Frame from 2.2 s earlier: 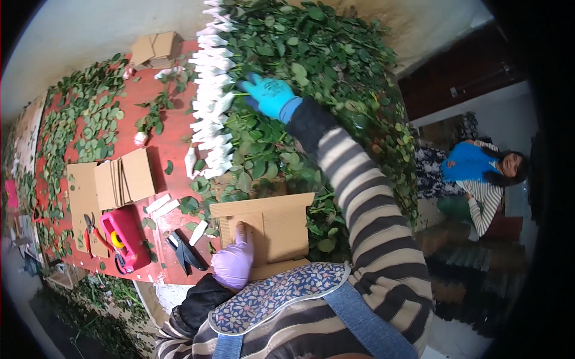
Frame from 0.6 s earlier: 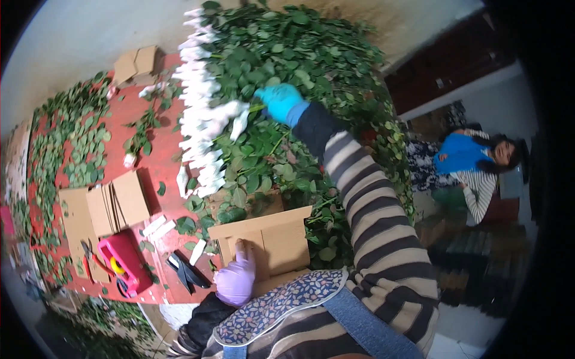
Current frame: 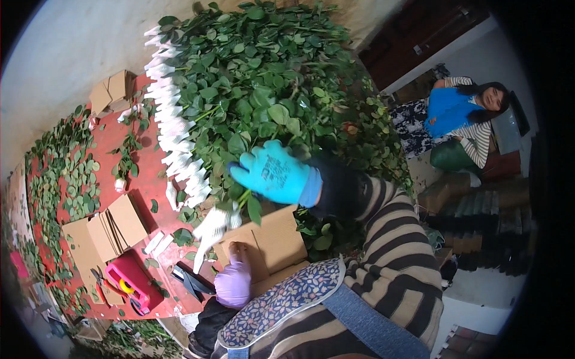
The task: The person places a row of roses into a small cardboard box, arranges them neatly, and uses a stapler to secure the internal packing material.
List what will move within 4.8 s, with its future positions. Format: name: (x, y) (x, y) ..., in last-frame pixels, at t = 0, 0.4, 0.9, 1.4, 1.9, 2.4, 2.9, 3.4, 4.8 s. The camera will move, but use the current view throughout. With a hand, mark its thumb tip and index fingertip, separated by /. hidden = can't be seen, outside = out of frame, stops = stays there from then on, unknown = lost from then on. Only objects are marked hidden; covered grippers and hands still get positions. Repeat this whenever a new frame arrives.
bunch of pale pink roses: (234, 208) (226, 144) (241, 76) (260, 55) (227, 69) (243, 50) (194, 93) (251, 59) (299, 150)
right hand: (256, 176)/(237, 166) (258, 129)/(253, 122) (263, 84)/(257, 67) (292, 67)/(285, 48) (250, 73)/(237, 67) (260, 65)/(257, 56) (228, 105)/(224, 93) (271, 73)/(264, 60) (328, 148)/(319, 132)

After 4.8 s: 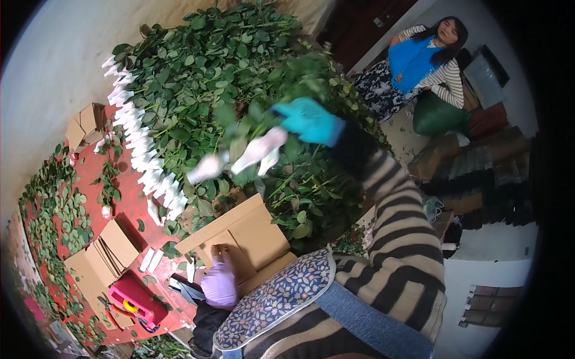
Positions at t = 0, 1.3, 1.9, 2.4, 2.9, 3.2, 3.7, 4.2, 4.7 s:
bunch of pale pink roses: (266, 140) (425, 31) (196, 79) (211, 46) (160, 95) (173, 136) (426, 25) (169, 177) (471, 89)
right hand: (296, 132)/(284, 117) (430, 8)/outside (222, 87)/(210, 73) (223, 47)/(219, 44) (181, 86)/(174, 83) (192, 125)/(182, 123) (388, 18)/(376, 2) (195, 158)/(177, 154) (446, 84)/(440, 74)

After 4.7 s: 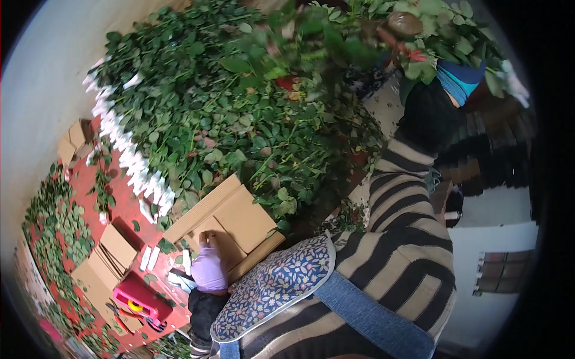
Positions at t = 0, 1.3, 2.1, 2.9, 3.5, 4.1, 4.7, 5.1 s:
bunch of pale pink roses: (440, 40) (427, 75) (361, 11) (234, 179) (254, 56) (213, 136) (201, 165) (192, 149)
white mesh bud sleeves: hidden hidden hidden (217, 200) (242, 49) (198, 146) (186, 186) (183, 183)
left hand: (215, 257)/(208, 234) (218, 258)/(203, 231) (224, 259)/(208, 231) (234, 101)/(214, 73) (122, 110)/(116, 95) (165, 151)/(156, 124) (140, 175)/(149, 157) (151, 189)/(161, 191)
right hand: (412, 40)/(405, 31) (437, 76)/(421, 53) (376, 24)/outside (247, 146)/(228, 147) (262, 83)/(255, 61) (234, 141)/(206, 121) (223, 147)/(202, 149) (225, 138)/(208, 134)

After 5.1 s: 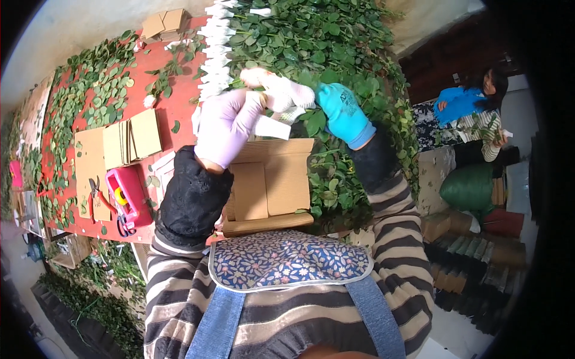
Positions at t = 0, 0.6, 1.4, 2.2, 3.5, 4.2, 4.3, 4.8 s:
bunch of pale pink roses: (293, 97) (298, 93) (293, 83) (308, 66) (262, 120) (304, 149) (295, 159) (285, 175)
white mesh bud sleeves: (273, 115) (286, 124) (277, 138) (220, 172) (245, 158) hidden hidden hidden
left hand: (255, 98)/(255, 107) (256, 88)/(266, 81) (286, 121)/(276, 118) (217, 154)/(208, 148) (231, 173)/(226, 172) (177, 253)/(171, 252) (192, 219)/(188, 210) (260, 205)/(257, 195)
right hand: (324, 108)/(316, 95) (326, 105)/(317, 89) (320, 102)/(314, 81) (337, 98)/(328, 67) (303, 135)/(288, 115) (310, 169)/(288, 157) (302, 168)/(281, 159) (300, 190)/(291, 190)

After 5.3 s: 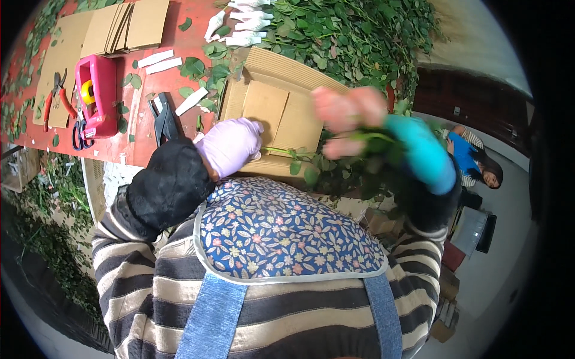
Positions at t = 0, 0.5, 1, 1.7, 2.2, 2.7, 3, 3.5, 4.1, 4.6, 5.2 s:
bunch of pale pink roses: (352, 126) (271, 134) (274, 123) (267, 122) (271, 129) (258, 132) (262, 129) (269, 129) (266, 120) (252, 126) (261, 129)
left hand: (253, 151)/(253, 144) (242, 142)/(249, 106) (245, 136)/(243, 118) (226, 136)/(226, 118) (238, 142)/(257, 116) (235, 137)/(250, 116) (234, 136)/(250, 117) (239, 135)/(257, 112) (245, 134)/(260, 111) (237, 128)/(261, 103) (225, 126)/(255, 102)
right hand: (355, 129)/(347, 112) (292, 150)/(287, 145) (310, 132)/(299, 113) (294, 133)/(293, 105) (304, 124)/(301, 105) (290, 120)/(269, 103) (289, 116)/(281, 100) (298, 131)/(294, 117) (276, 106)/(276, 93) (271, 105)/(265, 87) (341, 142)/(341, 127)

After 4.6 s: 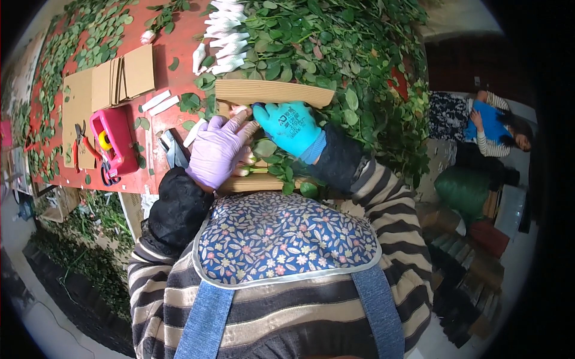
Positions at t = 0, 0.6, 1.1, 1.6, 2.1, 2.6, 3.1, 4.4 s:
bunch of pale pink roses: (257, 144) (265, 145) (264, 139) (264, 139) (264, 139) (262, 133) (259, 135) (260, 142)
left hand: (241, 150)/(256, 123) (231, 149)/(252, 123) (236, 149)/(253, 122) (241, 145)/(255, 117) (194, 161)/(202, 146) (244, 177)/(252, 163) (244, 164)/(251, 145) (243, 168)/(258, 138)
right hand: (271, 120)/(261, 105) (346, 142)/(343, 127) (338, 121)/(335, 115) (360, 103)/(356, 83) (281, 163)/(274, 147) (274, 153)/(279, 148) (272, 154)/(272, 149) (278, 138)/(279, 130)

